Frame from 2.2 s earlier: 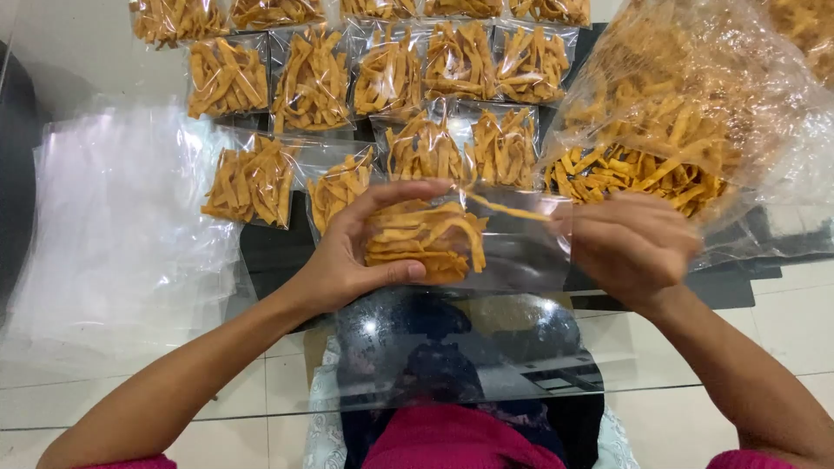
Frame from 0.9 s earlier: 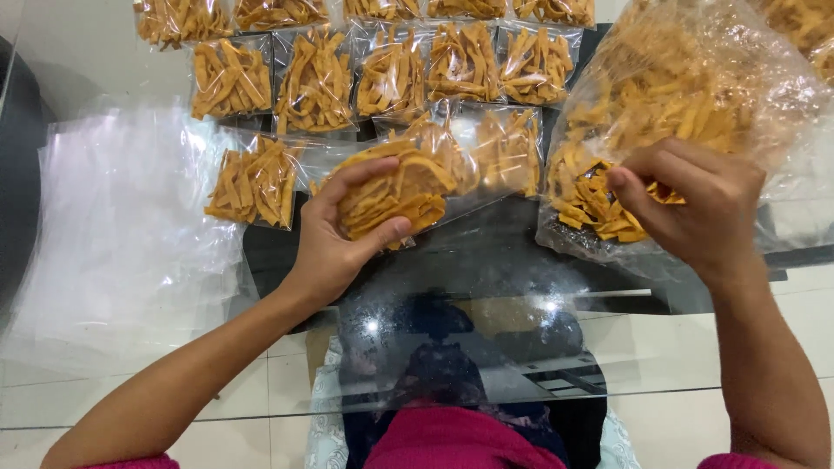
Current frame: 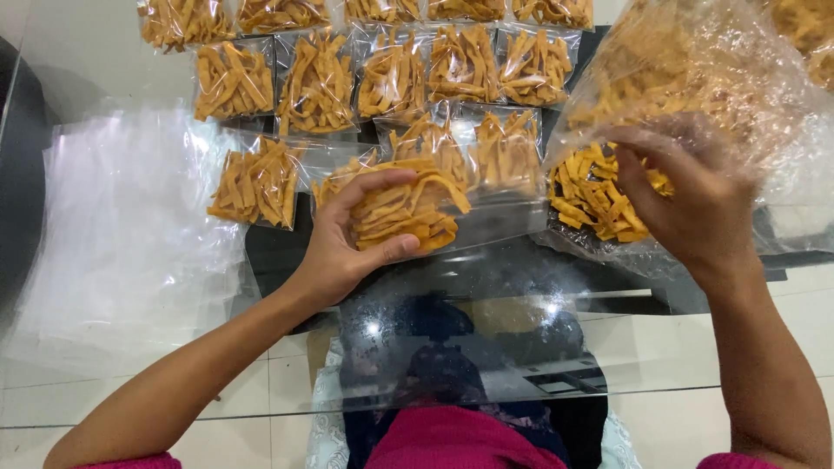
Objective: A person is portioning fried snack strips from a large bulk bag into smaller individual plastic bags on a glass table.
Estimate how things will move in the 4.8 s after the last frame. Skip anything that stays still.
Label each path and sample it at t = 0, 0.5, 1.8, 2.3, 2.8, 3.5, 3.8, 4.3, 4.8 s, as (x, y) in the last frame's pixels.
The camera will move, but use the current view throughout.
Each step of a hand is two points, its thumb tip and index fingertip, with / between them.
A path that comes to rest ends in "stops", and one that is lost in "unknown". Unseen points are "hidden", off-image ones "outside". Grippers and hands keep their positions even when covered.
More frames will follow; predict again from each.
small clear plastic bag of snack strips: (420, 208) (421, 206) (441, 235) (424, 205) (385, 149) (389, 178) (395, 184) (399, 208) (409, 236)
left hand: (416, 242)/(412, 183) (418, 237)/(412, 180) (430, 267)/(430, 194) (415, 245)/(326, 128) (376, 200)/(370, 162) (379, 188)/(383, 164) (379, 192)/(384, 167) (406, 226)/(396, 174) (410, 224)/(419, 177)
right hand: (622, 153)/(616, 131) (702, 144)/(768, 155) (518, 239)/(495, 209) (519, 196)/(541, 121) (468, 55)/outside (412, 169)/(415, 157) (412, 165)/(412, 161) (433, 180)/(424, 137) (480, 248)/(444, 232)

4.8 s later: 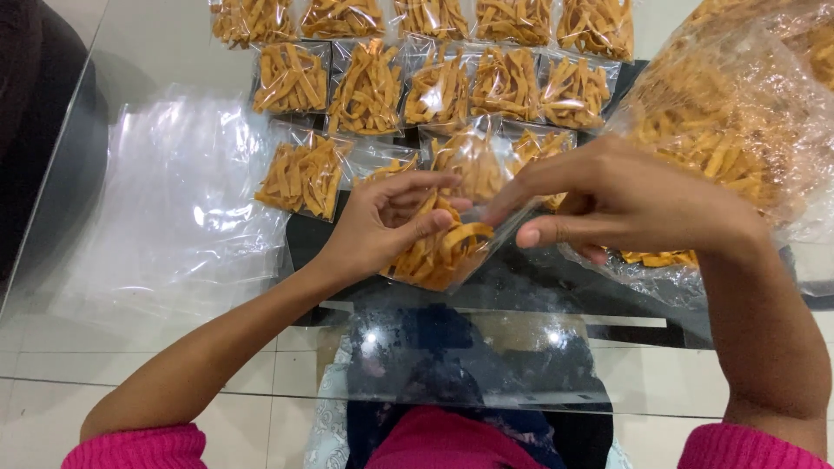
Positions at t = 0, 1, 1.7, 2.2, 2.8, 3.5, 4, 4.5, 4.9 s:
small clear plastic bag of snack strips: (450, 232) (442, 207) (441, 198) (446, 198) (446, 198) (436, 167) (447, 166) (439, 166) (438, 168)
left hand: (451, 221)/(461, 180) (420, 181)/(428, 169) (409, 179)/(429, 173) (437, 204)/(426, 143) (429, 192)/(409, 144) (423, 175)/(390, 150) (420, 169)/(413, 142) (421, 174)/(411, 150) (426, 161)/(402, 177)
right hand: (519, 246)/(483, 231) (471, 193)/(481, 79) (479, 140)/(506, 120) (485, 136)/(476, 123) (466, 189)/(461, 165) (450, 206)/(469, 83) (447, 201)/(459, 145) (443, 181)/(450, 146) (478, 129)/(464, 125)

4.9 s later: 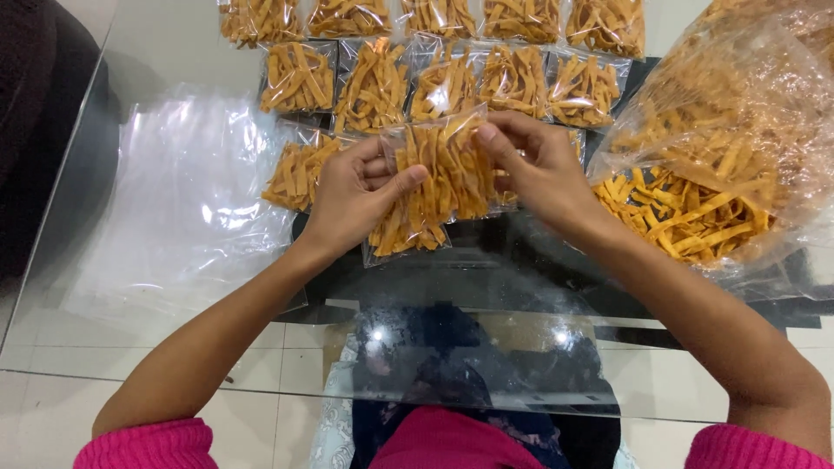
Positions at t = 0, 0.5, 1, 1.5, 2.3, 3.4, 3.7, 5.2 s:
small clear plastic bag of snack strips: (440, 167) (375, 100) (232, 76) (210, 84) (227, 84) stops
small clear plastic bag: hidden hidden hidden hidden hidden (289, 176) (394, 158) (396, 210)
left hand: (430, 159)/(406, 175) (356, 105)/(348, 97) (202, 54)/(199, 54) (165, 55)/(143, 55) (224, 174)/(177, 147) (240, 132)/(224, 122) (337, 123)/(330, 118) (401, 172)/(400, 165)
right hand: (482, 127)/(469, 123) (545, 76)/(526, 65) (535, 81)/(522, 68) (526, 92)/(519, 73) (518, 97)/(510, 79) (518, 99)/(506, 85) (464, 172)/(456, 107) (457, 172)/(475, 136)

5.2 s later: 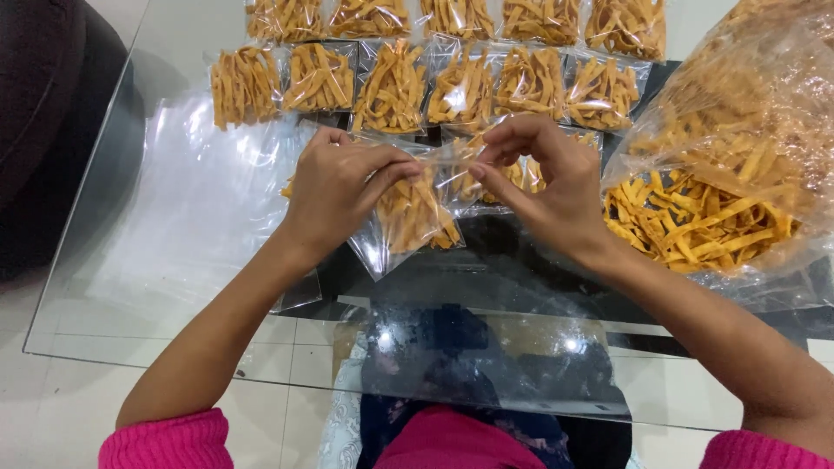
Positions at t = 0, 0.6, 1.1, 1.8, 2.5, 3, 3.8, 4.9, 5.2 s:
small clear plastic bag: (410, 208) (448, 217) (491, 237) (491, 223) (490, 216) (488, 211) (488, 217) stops
left hand: (416, 171)/(415, 164) (472, 250)/(470, 159) (483, 249)/(497, 192) (467, 227)/(482, 190) (460, 223)/(475, 182) (459, 218)/(474, 178) (464, 225)/(477, 186) (467, 226)/(480, 186) (468, 229)/(484, 189)
right hand: (472, 172)/(491, 137) (460, 205)/(439, 188) (524, 256)/(496, 210) (679, 210)/(670, 208) (626, 222)/(614, 198) (623, 239)/(621, 225) (628, 226)/(628, 206) (660, 201)/(687, 233) (722, 182)/(715, 181)

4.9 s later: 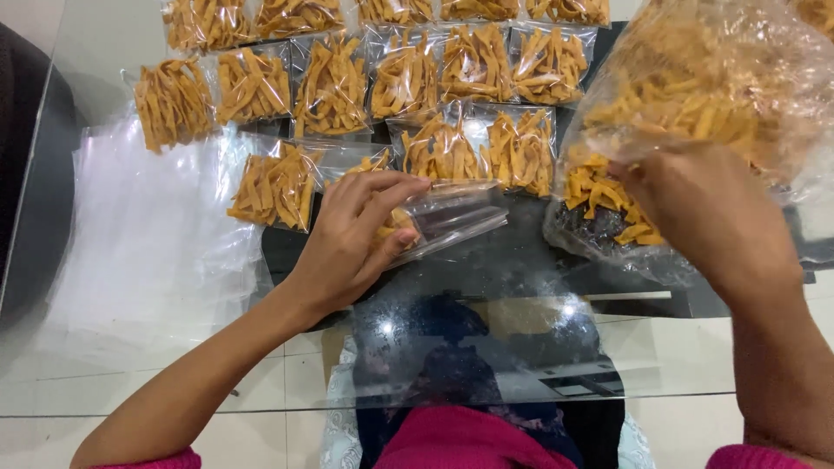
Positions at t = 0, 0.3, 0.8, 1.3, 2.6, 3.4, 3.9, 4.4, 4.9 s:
right hand: (614, 173)/(645, 203) (676, 145)/(670, 144) (653, 163)/(641, 161) (560, 217)/(527, 167) (676, 81)/(688, 82) (661, 143)/(655, 155) (665, 150)/(641, 144) (619, 148)/(626, 156) (539, 209)/(522, 200)

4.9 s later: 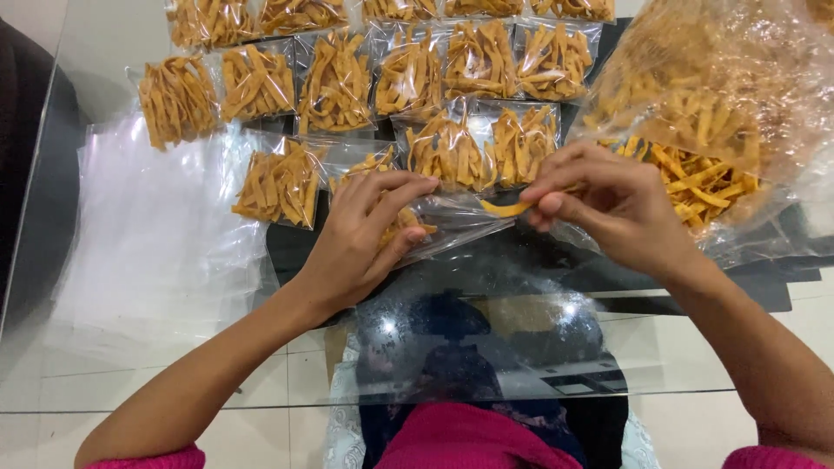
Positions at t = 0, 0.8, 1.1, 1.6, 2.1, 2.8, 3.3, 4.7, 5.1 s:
small clear plastic bag: (440, 221) (439, 224) (423, 193) (433, 203) (435, 210) stops
curved fried snack strip: (511, 208) (455, 224) hidden hidden hidden hidden hidden hidden hidden
left hand: (420, 226)/(431, 185) (419, 230)/(431, 185) (397, 210)/(404, 160) (408, 219)/(419, 174) (411, 222)/(423, 178) (415, 224)/(425, 178) stops
right hand: (545, 202)/(528, 194) (520, 229)/(499, 201) (584, 190)/(590, 187) (584, 144)/(601, 145) (634, 127)/(626, 123) (692, 114)/(674, 151) (638, 126)/(676, 75) (639, 122)/(651, 96) (581, 203)/(571, 189)

